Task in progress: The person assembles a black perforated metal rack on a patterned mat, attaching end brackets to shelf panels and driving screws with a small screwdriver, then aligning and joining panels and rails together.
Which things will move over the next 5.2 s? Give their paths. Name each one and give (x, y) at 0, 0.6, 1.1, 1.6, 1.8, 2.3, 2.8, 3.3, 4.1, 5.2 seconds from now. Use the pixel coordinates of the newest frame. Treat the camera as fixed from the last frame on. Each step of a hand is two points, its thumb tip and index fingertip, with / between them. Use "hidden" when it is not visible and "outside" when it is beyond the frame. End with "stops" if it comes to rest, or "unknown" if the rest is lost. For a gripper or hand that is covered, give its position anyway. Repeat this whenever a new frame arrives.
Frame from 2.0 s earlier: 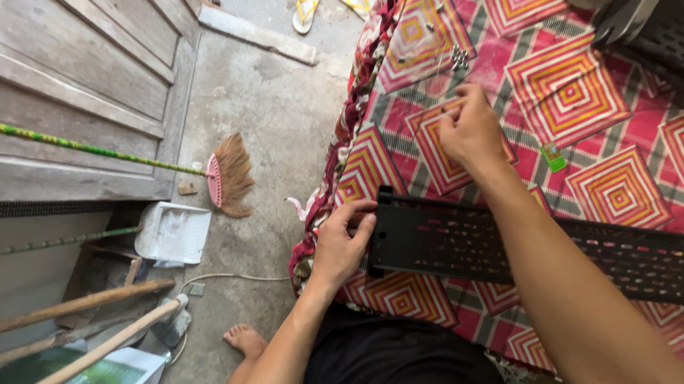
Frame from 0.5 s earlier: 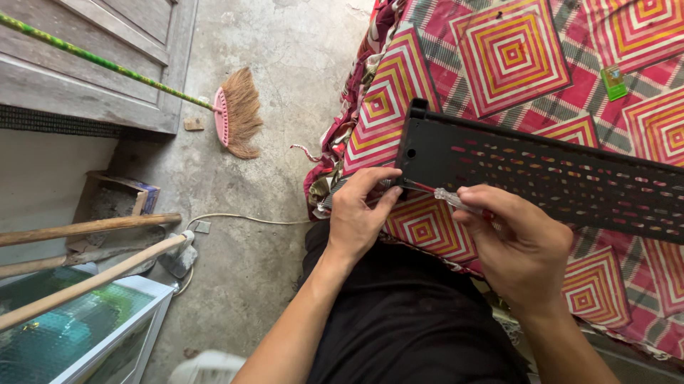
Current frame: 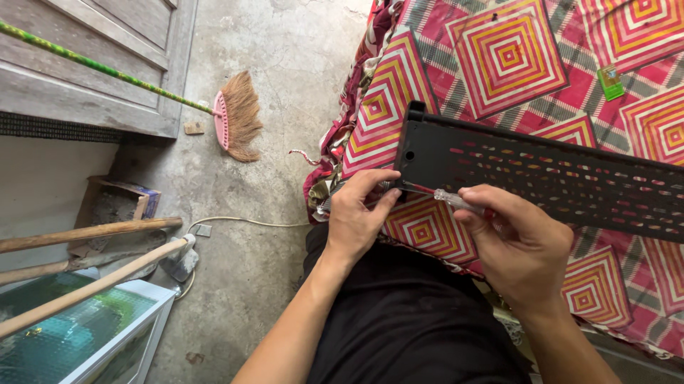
black perforated metal rack panel: (556, 177) (555, 178) (559, 179) (551, 180) (551, 179) (559, 181) (562, 180) (565, 182) (566, 183) (574, 183)
small clear screwdriver with red cap: (446, 196) (445, 193) (436, 199) (423, 202) (425, 193) (433, 188) (436, 186) (439, 183) (434, 190) (444, 188)
left hand: (398, 193)/(395, 173) (398, 192)/(394, 173) (397, 192)/(394, 173) (397, 193)/(394, 174) (397, 193)/(393, 173) (395, 192)/(393, 173) (396, 191)/(394, 173) (396, 191)/(395, 172) (395, 195)/(394, 157) (396, 193)/(395, 155)
right hand: (461, 211)/(472, 191) (464, 205)/(473, 183) (440, 213)/(450, 194) (425, 214)/(431, 193) (432, 205)/(435, 186) (439, 200)/(446, 175) (435, 202)/(423, 188) (447, 183)/(455, 163) (439, 194)/(439, 171) (445, 188)/(459, 165)

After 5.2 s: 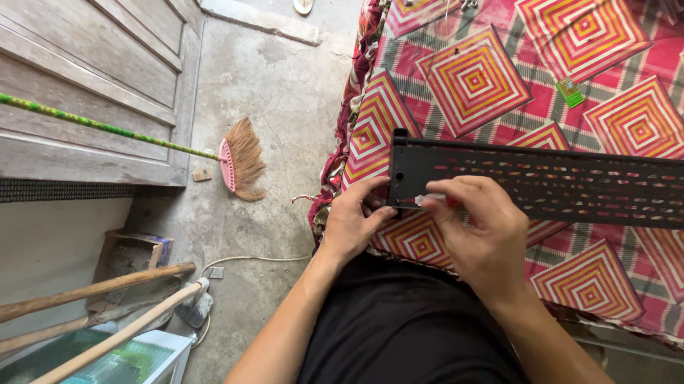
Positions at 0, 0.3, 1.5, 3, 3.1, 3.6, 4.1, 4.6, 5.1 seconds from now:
black perforated metal rack panel: (547, 183) (552, 186) (558, 186) (553, 185) (552, 186) (553, 182) (569, 180) (572, 177) (573, 174)
left hand: (392, 211)/(386, 177) (392, 213)/(387, 178) (393, 212)/(387, 178) (393, 211)/(387, 179) (392, 211)/(387, 179) (390, 211)/(386, 180) (388, 194)/(389, 171) (401, 160)/(394, 135) (395, 161)/(394, 139)
right hand: (428, 200)/(436, 179) (437, 202)/(433, 179) (433, 212)/(423, 191) (440, 192)/(429, 176) (409, 205)/(410, 192) (395, 202)/(403, 200) (396, 199)/(404, 195) (439, 126)/(445, 126) (455, 58)/(461, 58)

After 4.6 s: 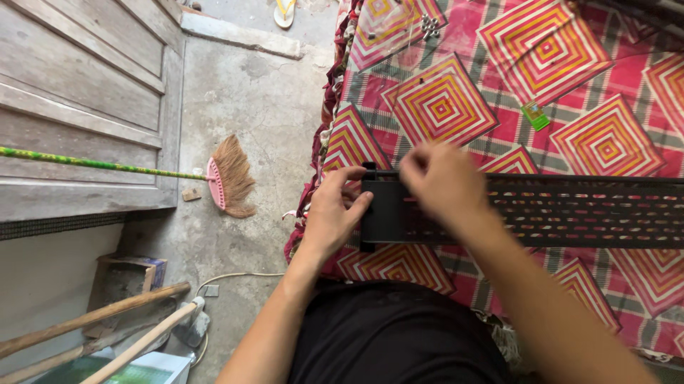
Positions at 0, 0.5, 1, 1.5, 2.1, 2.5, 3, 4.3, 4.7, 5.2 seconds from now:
black perforated metal rack panel: (532, 211) (533, 209) (522, 212) (521, 214) (536, 215) (575, 213) (547, 213) (558, 235) (548, 233) (542, 232)
left hand: (369, 196)/(362, 171) (364, 196)/(362, 175) (374, 251)/(358, 186) (370, 246)/(358, 186) (382, 248)/(359, 181) (521, 250)/(537, 182) (597, 241)/(668, 197) (644, 298)/(676, 296) (636, 294)/(674, 295) (635, 293)/(673, 296)
right hand: (403, 162)/(410, 161) (420, 88)/(426, 87) (408, 260)/(385, 180) (414, 251)/(395, 171) (404, 250)/(392, 173) (568, 225)/(606, 180) outside outside outside outside

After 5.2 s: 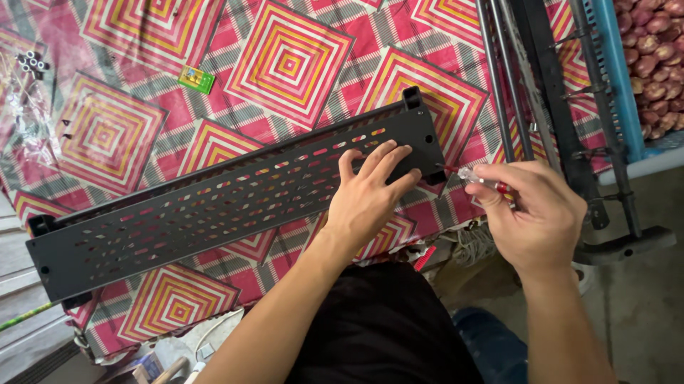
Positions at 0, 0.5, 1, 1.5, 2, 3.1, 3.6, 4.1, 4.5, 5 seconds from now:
small clear screwdriver with red cap: (473, 178) (472, 184) (477, 183) (476, 181) (473, 175) (471, 171) (463, 172) stops
right hand: (466, 180)/(486, 164) (469, 193)/(483, 177) (473, 188)/(490, 170) (469, 187)/(488, 168) (466, 180)/(481, 158) (464, 171)/(488, 147) (462, 171)/(470, 153) (468, 166)/(471, 149) (456, 160)/(482, 142) (454, 175)/(475, 157)

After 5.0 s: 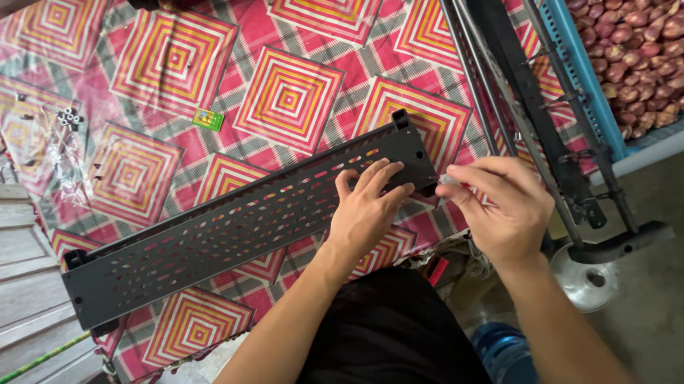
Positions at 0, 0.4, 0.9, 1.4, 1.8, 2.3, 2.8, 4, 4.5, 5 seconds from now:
black perforated metal rack panel: (259, 223) (258, 225) (259, 225) (259, 223) (256, 222) (256, 222) (255, 225) (249, 227) (239, 227) (171, 251)
left hand: (398, 203)/(409, 187) (398, 204)/(409, 188) (400, 204)/(409, 187) (401, 203)/(409, 185) (422, 191)/(429, 162) (410, 196)/(403, 170) (409, 196)/(399, 173) (405, 200)/(397, 177) (247, 220)/(232, 201) (112, 290)/(94, 276)
right hand: (439, 185)/(456, 167) (456, 173)/(462, 156) (455, 179)/(469, 159) (443, 174)/(453, 156) (440, 179)/(454, 158) (451, 173)/(458, 154) (456, 163)/(462, 146) (426, 176)/(441, 179) (236, 179)/(247, 171) (102, 174)/(102, 163)

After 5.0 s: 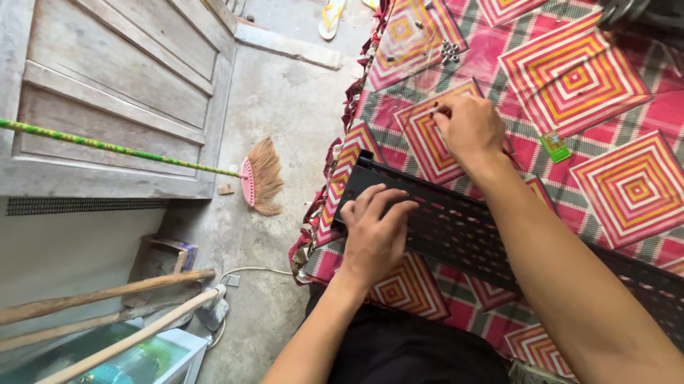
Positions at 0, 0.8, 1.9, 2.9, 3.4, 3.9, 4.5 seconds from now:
black perforated metal rack panel: (524, 254) (546, 267) (539, 266) stops
left hand: (405, 220)/(414, 203) (672, 334)/outside outside unknown
right hand: (437, 114)/(442, 105) outside outside outside outside outside outside

